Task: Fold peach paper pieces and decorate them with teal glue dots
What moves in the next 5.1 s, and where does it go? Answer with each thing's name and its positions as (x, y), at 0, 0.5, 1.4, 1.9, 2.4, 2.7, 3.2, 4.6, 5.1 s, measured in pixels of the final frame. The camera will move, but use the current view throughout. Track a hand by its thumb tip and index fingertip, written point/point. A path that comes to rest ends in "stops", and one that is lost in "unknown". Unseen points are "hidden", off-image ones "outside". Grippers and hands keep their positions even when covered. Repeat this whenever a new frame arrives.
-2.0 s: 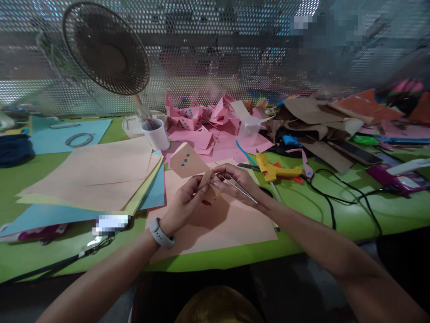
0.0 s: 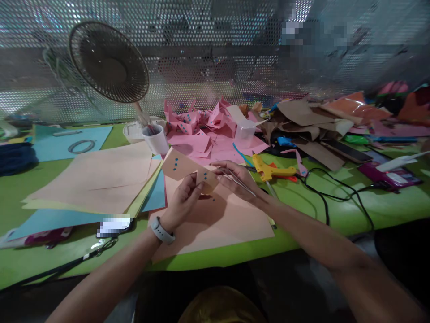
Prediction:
folded peach paper with teal dots: (190, 171) (179, 166) (177, 169) (174, 167) stops
metal tweezers: (240, 184) (241, 157) (260, 167) (231, 169) (229, 166) stops
yellow hot glue gun: (268, 170) (268, 170) (268, 170) (268, 170) (268, 169) (268, 168) hidden (222, 182) (222, 182)
left hand: (205, 183)/(206, 176) (196, 175)/(194, 167) (194, 173)/(191, 170) (190, 172)/(188, 168) (192, 173)/(189, 169) (192, 173)/(188, 171) (192, 173)/(189, 164) (196, 175)/(194, 164) (196, 175)/(194, 164)
right hand: (215, 176)/(211, 167) (241, 144)/(227, 150) (254, 166)/(251, 160) (231, 159)/(223, 158) unknown

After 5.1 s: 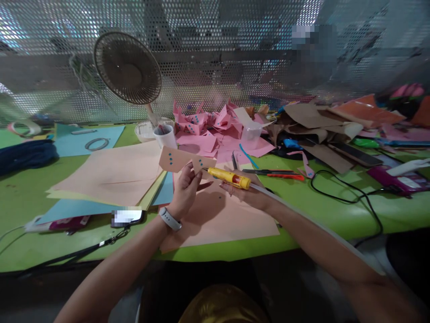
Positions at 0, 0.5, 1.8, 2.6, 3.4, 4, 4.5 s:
metal tweezers: (234, 161) (234, 161) (234, 161) (254, 168) (245, 185) stops
yellow hot glue gun: (230, 178) (234, 176) (271, 171) (276, 173) stops
right hand: (221, 188)/(227, 186) (223, 186)/(228, 184) (272, 167)/(262, 162) (252, 173)/(249, 168) (229, 191)/(227, 188) stops

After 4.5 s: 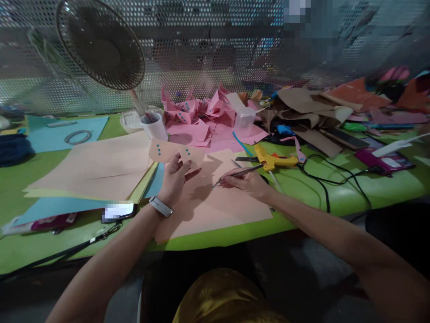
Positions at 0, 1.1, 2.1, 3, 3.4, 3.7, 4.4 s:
folded peach paper with teal dots: (176, 153) (177, 153) (182, 154) (183, 154) stops
metal tweezers: (239, 174) (240, 174) (232, 153) (231, 155) (231, 156) (230, 157) (248, 146)
small teal dot: (214, 187) (214, 186) (198, 159) stops
left hand: (194, 161)/(191, 156) (195, 162)/(192, 156) (200, 163)/(197, 155) (201, 164)/(200, 155) stops
right hand: (224, 180)/(222, 179) (224, 179)/(223, 178) (212, 153)/(210, 154) (210, 155)/(206, 157) (210, 155)/(206, 157) (209, 157)/(204, 154) (234, 136)/(226, 130)

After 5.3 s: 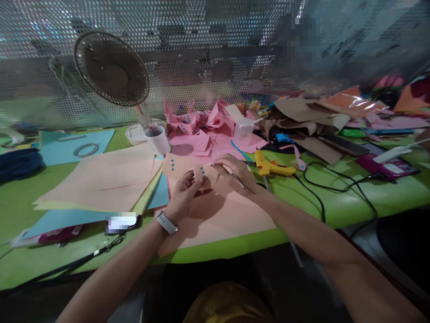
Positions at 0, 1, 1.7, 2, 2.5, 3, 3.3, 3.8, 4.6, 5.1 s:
metal tweezers: (232, 175) (233, 179) (235, 178) (231, 181) (234, 179) (233, 180) (236, 180) (231, 182) (238, 180) (249, 159)
right hand: (213, 168)/(212, 169) (208, 177)/(213, 176) (212, 172)/(214, 176) (209, 189)/(215, 176) (210, 176)/(215, 175) (210, 178)/(213, 178) (212, 174)/(217, 175) (210, 182)/(216, 173) (216, 169)/(220, 170) (233, 148)/(237, 150)

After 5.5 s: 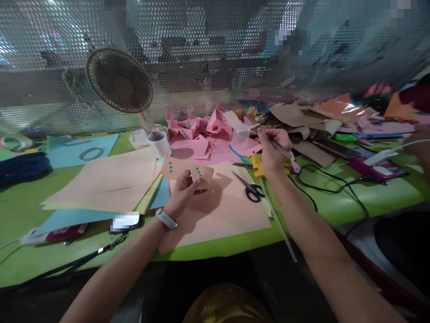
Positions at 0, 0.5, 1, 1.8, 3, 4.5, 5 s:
folded peach paper with teal dots: (187, 172) (185, 175) (194, 179) (195, 181) (208, 107) (208, 113) (208, 113)
metal tweezers: (272, 142) (257, 145) (235, 163) (277, 163) hidden (200, 158) (200, 158)
yellow hot glue gun: (259, 165) (259, 165) (259, 165) (259, 165) (259, 165) (259, 165) (270, 164)
black-handled scissors: (249, 188) (249, 188) (249, 188) (249, 188) (249, 188) hidden (252, 163)
orange utility knife: hidden hidden hidden hidden hidden (264, 175) (279, 174)
left hand: (205, 179)/(203, 173) (202, 179)/(189, 181) (206, 178)/(203, 195) (171, 157)/(175, 164) (227, 240)/(213, 249) (214, 229)/(218, 203) (213, 230)/(218, 203)
right hand: (261, 129)/(264, 135) (263, 126)/(262, 138) (236, 150)/(238, 159) (248, 153)/(247, 164) (217, 119)/(219, 125) (229, 196)/(220, 188) (246, 180)/(236, 173)

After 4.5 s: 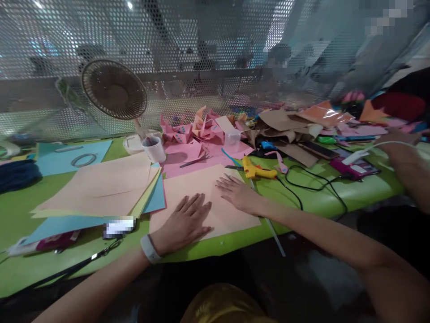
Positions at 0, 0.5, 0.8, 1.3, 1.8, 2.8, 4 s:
yellow hot glue gun: (255, 170) (258, 166) (268, 162) stops
black-handled scissors: hidden (242, 166) (249, 162) (254, 170) stops
peach paper sheet: (205, 204) (205, 204) (205, 204) (205, 204) (205, 204) (213, 177) (193, 185)
orange utility knife: (254, 177) (268, 175) (266, 174) stops
left hand: (208, 230)/(212, 205) (207, 231)/(211, 205) (207, 231)/(211, 205) (207, 231)/(210, 205) (208, 230)/(211, 204) (195, 188)/(213, 173) (191, 188)/(180, 199)
right hand: (222, 197)/(213, 190) (238, 182)/(229, 176) (244, 175)/(237, 169) (247, 236)/(239, 201) (253, 232)/(242, 208) unknown

